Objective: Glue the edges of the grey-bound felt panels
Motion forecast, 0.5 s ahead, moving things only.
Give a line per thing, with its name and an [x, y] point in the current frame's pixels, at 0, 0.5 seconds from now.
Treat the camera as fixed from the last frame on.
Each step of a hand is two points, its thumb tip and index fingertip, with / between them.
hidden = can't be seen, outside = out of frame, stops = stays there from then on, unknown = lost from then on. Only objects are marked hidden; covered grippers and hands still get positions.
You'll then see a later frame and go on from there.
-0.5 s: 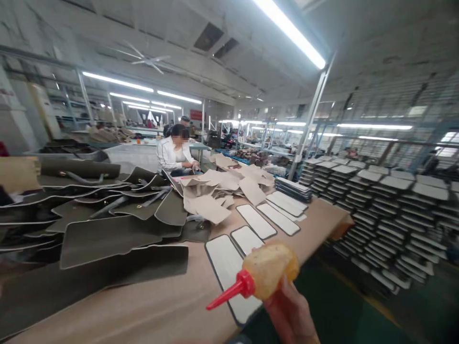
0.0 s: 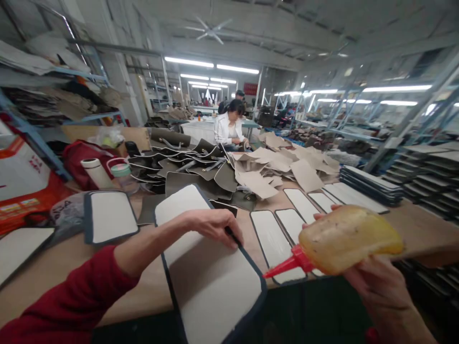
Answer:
grey-bound white felt panel: [204, 266] [174, 267]
left hand: [238, 252]/[244, 255] [208, 250]/[219, 253]

